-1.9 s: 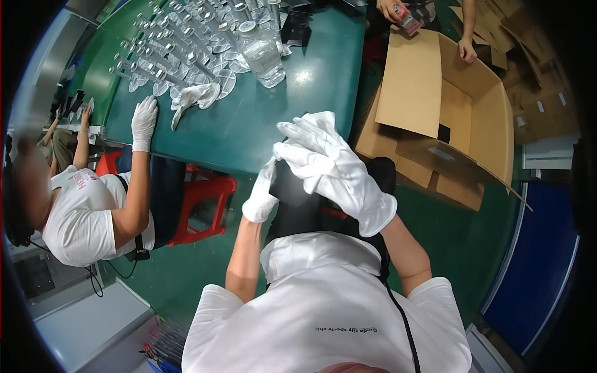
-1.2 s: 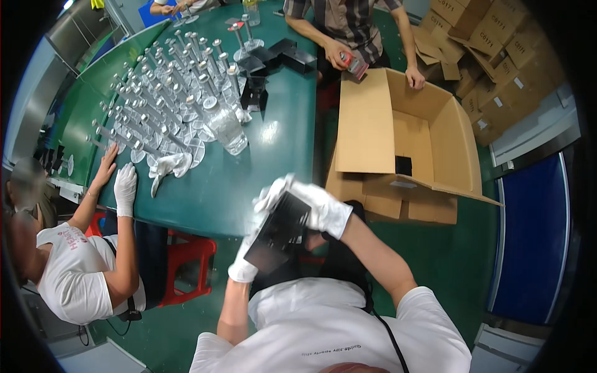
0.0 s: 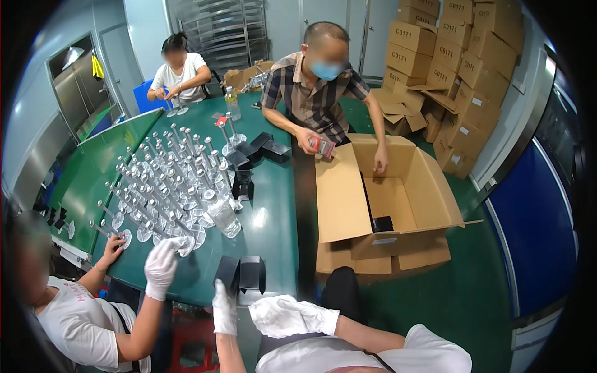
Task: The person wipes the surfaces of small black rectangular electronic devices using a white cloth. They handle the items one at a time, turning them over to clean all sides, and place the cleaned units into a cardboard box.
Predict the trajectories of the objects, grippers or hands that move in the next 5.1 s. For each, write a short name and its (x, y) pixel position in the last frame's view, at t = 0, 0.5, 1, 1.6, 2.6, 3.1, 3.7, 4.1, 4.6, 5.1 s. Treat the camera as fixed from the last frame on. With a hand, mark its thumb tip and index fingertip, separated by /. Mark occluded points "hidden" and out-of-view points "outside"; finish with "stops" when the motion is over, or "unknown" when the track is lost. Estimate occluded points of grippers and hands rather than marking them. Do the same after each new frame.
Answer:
white cloth: (272, 317) (204, 270) (257, 317) (293, 247) (296, 292) (289, 204) (287, 204) (285, 272) (293, 288) (248, 245)
black rectangular casing: (228, 273) (217, 275) (206, 276) (199, 274) (199, 274) (199, 274) (199, 274) (199, 274) (199, 274) hidden
black rectangular casing: (251, 275) (251, 275) (251, 275) (250, 272) (218, 262) (218, 262) (218, 262) (218, 262) hidden hidden
black rectangular casing: hidden hidden hidden hidden (237, 181) (241, 182) (253, 223) (246, 264) stops
black rectangular casing: hidden hidden hidden hidden (240, 194) (252, 192) (266, 189) (257, 253) (260, 262) (261, 268)
left hand: (220, 283)/(229, 278) (219, 302)/(224, 290) (209, 287)/(212, 281) (266, 280)/(275, 295) (238, 291)/(241, 285) (258, 204)/(252, 193) (246, 240)/(240, 230) (238, 283)/(238, 273) (268, 293)/(255, 287) (263, 277)/(260, 280)
right hand: (285, 297)/(259, 306) (216, 284)/(205, 263) (272, 322)/(258, 313) (307, 235)/(290, 230) (313, 282)/(295, 290) (295, 183)/(286, 182) (294, 183)/(279, 188) (300, 251)/(279, 253) (309, 256)/(288, 264) (251, 256)/(243, 242)

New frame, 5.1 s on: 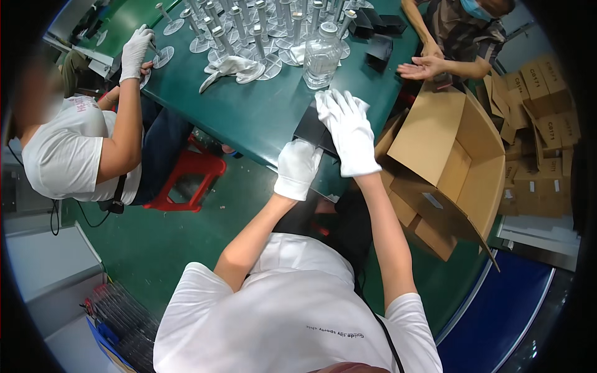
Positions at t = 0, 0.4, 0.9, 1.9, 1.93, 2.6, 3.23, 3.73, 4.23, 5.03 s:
white cloth: (328, 107) (305, 136) (390, 165) (377, 142) (380, 141) (306, 174) (341, 190) (267, 128) (351, 177) (307, 159)
black rectangular casing: (311, 126) (316, 112) (320, 134) (327, 177) (330, 175) (327, 165) (300, 121) (282, 101) (260, 107) (260, 107)
black rectangular casing: (330, 142) (340, 127) (344, 138) hidden hidden (350, 135) (317, 137) (319, 136) stops
left hand: (318, 150)/(313, 151) (317, 144)/(317, 139) (323, 150)/(311, 159) (313, 160)/(316, 148) (312, 163)/(314, 153) (308, 147)/(316, 147) (282, 129)/(285, 129) (258, 141)/(267, 126) (276, 162)/(283, 157) (323, 164)/(319, 154)
right hand: (324, 121)/(324, 101) (296, 160)/(289, 140) (393, 148)/(386, 134) (369, 157)/(363, 134) (375, 154)/(364, 134) (299, 183)/(311, 157) (374, 183)/(350, 176) (258, 152)/(257, 125) (391, 173)/(365, 161) (305, 184)/(296, 166)

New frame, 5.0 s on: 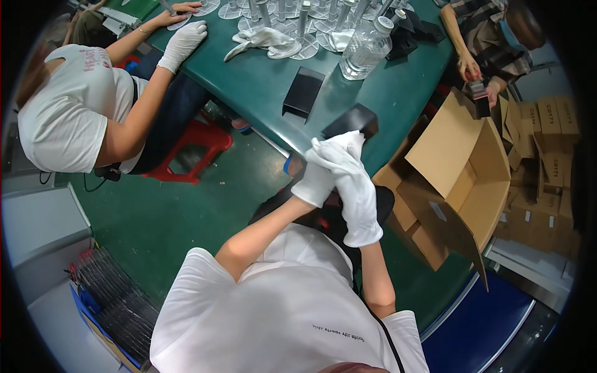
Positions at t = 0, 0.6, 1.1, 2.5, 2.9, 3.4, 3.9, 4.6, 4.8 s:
white cloth: (340, 151) (374, 194) (383, 203) (407, 156) (376, 177) (417, 118) (366, 109) (343, 117) (326, 147)
black rectangular casing: (353, 125) (328, 78) (328, 78) (328, 78) hidden hidden hidden hidden hidden
black rectangular casing: hidden hidden hidden (365, 112) (341, 106) (339, 105) (341, 106) (344, 114) (344, 116)
black rectangular casing: hidden (417, 50) (391, 43) (432, 125) (382, 131) (382, 131) (361, 131) (373, 140) (376, 143)
left hand: (347, 157)/(344, 147) (383, 113)/(387, 98) (388, 40)/(395, 17) (351, 108)/(360, 103) (321, 107)/(317, 97) (350, 143)/(338, 136) (343, 132)/(338, 132) (341, 149)/(337, 146) (344, 141)/(336, 133)
right hand: (333, 177)/(327, 156) (388, 198)/(373, 188) (389, 212)/(391, 200) (428, 143)/(419, 132) (401, 151)/(375, 142) (403, 129)/(404, 108) (365, 110)/(367, 90) (332, 124)/(341, 102) (317, 166)/(313, 145)

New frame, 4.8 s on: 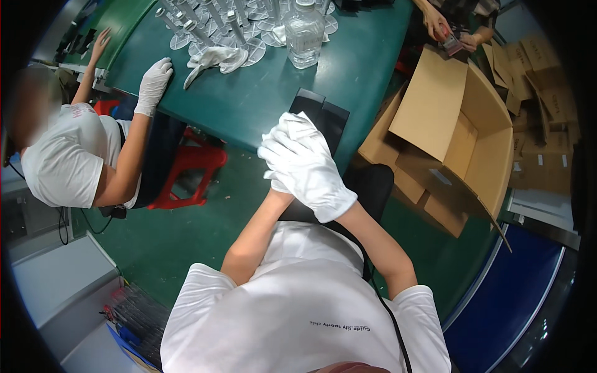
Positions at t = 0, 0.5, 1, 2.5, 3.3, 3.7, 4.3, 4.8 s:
white cloth: (287, 142) (385, 133) (367, 165) (305, 175) (348, 105) (249, 144) (352, 156) (340, 100)
black rectangular casing: (306, 105) (310, 122) (299, 143) (290, 142) (257, 106) (249, 100) (244, 93) (244, 93)
black rectangular casing: (332, 124) (340, 138) (330, 113) (328, 119) (300, 122) (300, 122) (300, 122) (320, 131)
left hand: (312, 130)/(301, 124) (315, 151)/(311, 151) (311, 142)/(313, 128) (299, 161)/(302, 145) (238, 115)/(252, 106) (229, 125)/(249, 120) (266, 152)/(279, 153) (327, 157)/(324, 159)
right hand: (285, 162)/(273, 143) (395, 127)/(390, 109) (395, 170)/(376, 162) (329, 154)/(307, 152) (355, 112)/(347, 100) (246, 178)/(233, 152) (385, 154)/(362, 140) (325, 118)/(327, 88)

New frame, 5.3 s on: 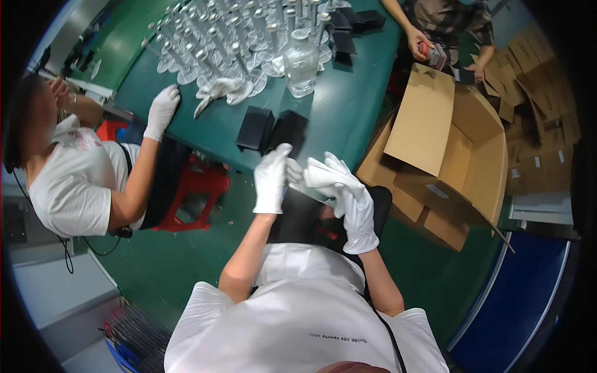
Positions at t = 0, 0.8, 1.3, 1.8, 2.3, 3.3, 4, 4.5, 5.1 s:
white cloth: (326, 179) (342, 64) (392, 134) (373, 159) (345, 190) (298, 126) (377, 139) (332, 195) (338, 150)
black rectangular casing: (288, 131) (276, 123) (276, 123) (276, 123) hidden hidden hidden hidden hidden
black rectangular casing: hidden hidden (335, 21) (319, 107) (297, 134) hidden (311, 146) (290, 147) (296, 199)
black rectangular casing: hidden hidden (390, 99) (375, 114) (323, 137) hidden (341, 142) (303, 126) (311, 176)
left hand: (288, 155)/(296, 154) (338, 42)/(334, 36) (328, 19)/(333, 28) (318, 131)/(316, 143) (314, 164)/(300, 162) (304, 157)/(303, 159) (328, 169)/(319, 170) (281, 153)/(284, 147) (285, 190)/(289, 180)
right hand: (336, 187)/(332, 170) (351, 50)/(342, 49) (417, 127)/(404, 113) (401, 145)/(398, 137) (378, 169)/(352, 165) (289, 134)/(288, 110) (370, 123)/(365, 106) (369, 176)/(341, 166) (345, 150)/(322, 138)

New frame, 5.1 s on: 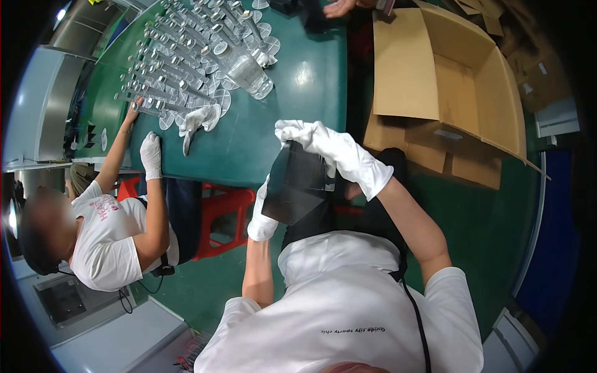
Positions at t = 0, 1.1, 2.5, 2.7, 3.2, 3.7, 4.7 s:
white cloth: (303, 136) (306, 147) (275, 216) (305, 210) (321, 111) (281, 165) (295, 139)
black rectangular casing: (294, 194) (306, 181) (233, 136) stops
black rectangular casing: (306, 166) (283, 152) (284, 144) (284, 144) (288, 141) (282, 133) (247, 133)
left hand: (283, 188)/(287, 176) (291, 173)/(283, 156) (239, 154)/(244, 151) (248, 163)/(243, 157) (309, 166)/(308, 156) (300, 159)/(292, 150) (286, 146)/(288, 146)
right hand: (306, 134)/(287, 130) (323, 166)/(311, 149) (287, 213)/(269, 197) (312, 198)/(305, 191) (310, 115)/(304, 94) (292, 178)/(281, 173) (297, 122)/(295, 126)

